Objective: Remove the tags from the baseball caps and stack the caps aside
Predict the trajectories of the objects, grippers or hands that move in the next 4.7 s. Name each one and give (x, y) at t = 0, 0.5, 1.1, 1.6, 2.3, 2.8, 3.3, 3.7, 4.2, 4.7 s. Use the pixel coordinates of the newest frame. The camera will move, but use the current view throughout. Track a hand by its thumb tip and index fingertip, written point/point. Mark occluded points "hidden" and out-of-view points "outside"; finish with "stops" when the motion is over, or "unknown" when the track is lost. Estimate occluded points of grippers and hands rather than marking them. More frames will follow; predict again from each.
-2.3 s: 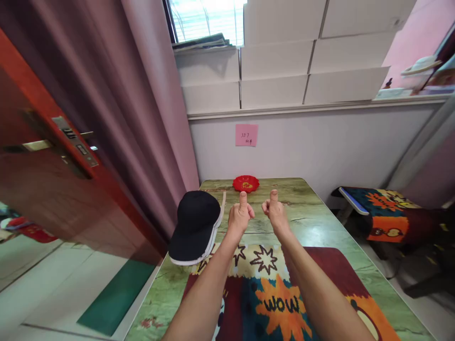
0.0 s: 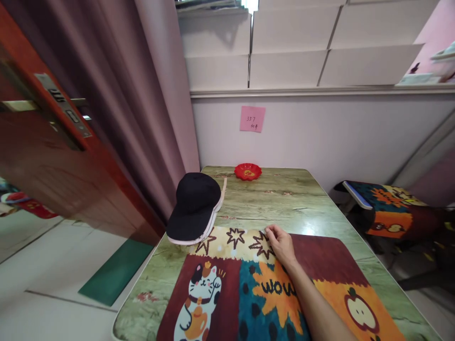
black baseball cap: (193, 205) (193, 205) (203, 200) (201, 201) (260, 199) (261, 211) (254, 213) (263, 210) (268, 212) (259, 215)
right hand: (266, 229)/(267, 236) (266, 230)/(266, 236) (266, 232)/(266, 236) (266, 232)/(266, 237) (278, 233)/(263, 226) (283, 220)/(282, 207) (270, 203)/(263, 198) (264, 217)/(267, 214) (281, 217)/(275, 214) (280, 227)/(277, 225)

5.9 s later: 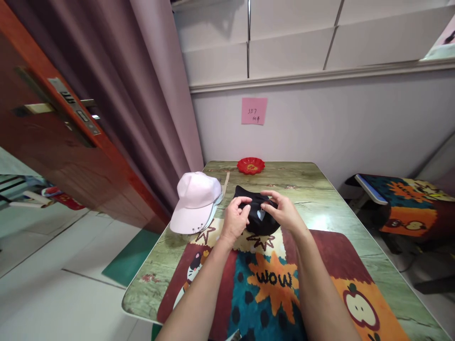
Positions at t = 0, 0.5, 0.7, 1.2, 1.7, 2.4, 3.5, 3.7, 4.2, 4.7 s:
right hand: (262, 204)/(259, 194) (263, 199)/(259, 187) (267, 194)/(264, 187) (262, 197)/(264, 199) (258, 196)/(261, 203) (271, 189)/(268, 196) (257, 196)/(261, 209) stops

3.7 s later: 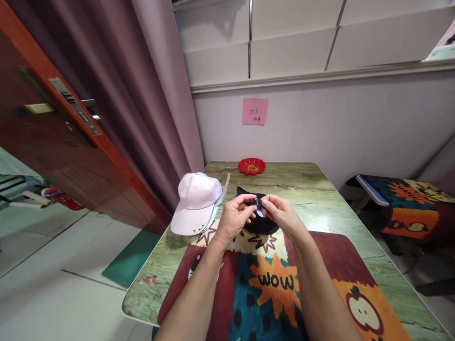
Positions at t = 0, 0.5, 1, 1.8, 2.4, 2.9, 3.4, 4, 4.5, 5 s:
left hand: (257, 207)/(256, 199) (258, 208)/(257, 199) (257, 210)/(261, 203) (256, 204)/(252, 203) (240, 203)/(235, 206) (253, 209)/(249, 206) (254, 212)/(253, 207) (257, 209)/(254, 206) (257, 208)/(253, 205) (260, 214)/(256, 205)
right hand: (260, 198)/(263, 209) (259, 199)/(263, 211) (260, 202)/(260, 209) (252, 208)/(252, 200) (252, 213)/(252, 204) (255, 212)/(248, 203) (259, 203)/(262, 211) (260, 201)/(262, 198) (259, 204)/(264, 210) (262, 207)/(265, 210)

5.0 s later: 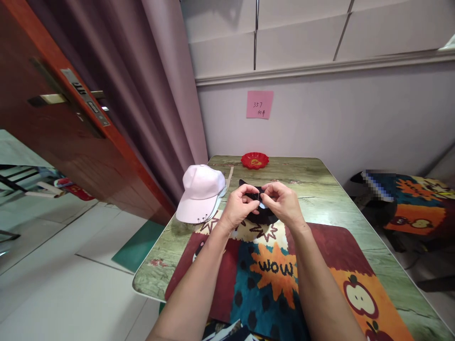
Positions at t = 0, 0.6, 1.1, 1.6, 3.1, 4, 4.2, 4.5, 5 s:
left hand: (261, 202)/(258, 195) (261, 203)/(258, 198) (263, 207)/(262, 197) (262, 205)/(260, 199) (252, 199)/(251, 202) (253, 199)/(256, 195) (254, 200)/(255, 200) (255, 200)/(258, 200) (256, 199)/(248, 196)
right hand: (263, 196)/(266, 200) (262, 198)/(264, 199) (261, 200)/(264, 202) (260, 199)/(265, 200) (254, 203)/(253, 194) (261, 203)/(256, 194) (264, 205)/(260, 198) (261, 205)/(259, 197) (259, 199)/(257, 192)

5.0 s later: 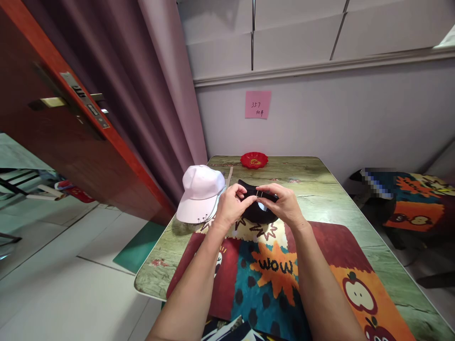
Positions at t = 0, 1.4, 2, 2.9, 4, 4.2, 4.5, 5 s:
left hand: (255, 198)/(247, 195) (248, 192)/(242, 192) (253, 197)/(253, 200) (245, 202)/(245, 200) (249, 200)/(251, 199) stops
right hand: (258, 198)/(256, 191) (257, 204)/(255, 189) (260, 200)/(259, 199) (246, 203)/(247, 195) (249, 205)/(249, 196) (256, 202)/(256, 204) (259, 198)/(262, 206) (259, 198)/(263, 207)

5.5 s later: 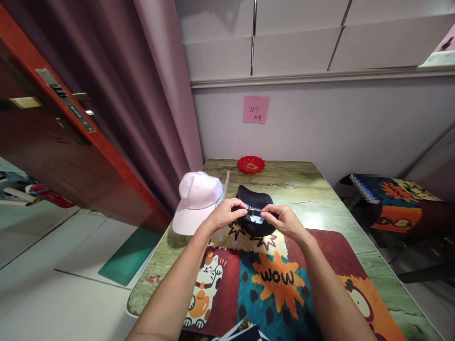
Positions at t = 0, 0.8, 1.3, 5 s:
black baseball cap: (255, 211) (250, 208) (257, 214) (326, 213)
left hand: (247, 212)/(249, 213) (225, 207)/(241, 197) (225, 190)/(234, 188) (207, 191)/(191, 178)
right hand: (261, 214)/(263, 221) (283, 215)/(274, 196) (281, 193)/(275, 192) (278, 215)/(277, 212)

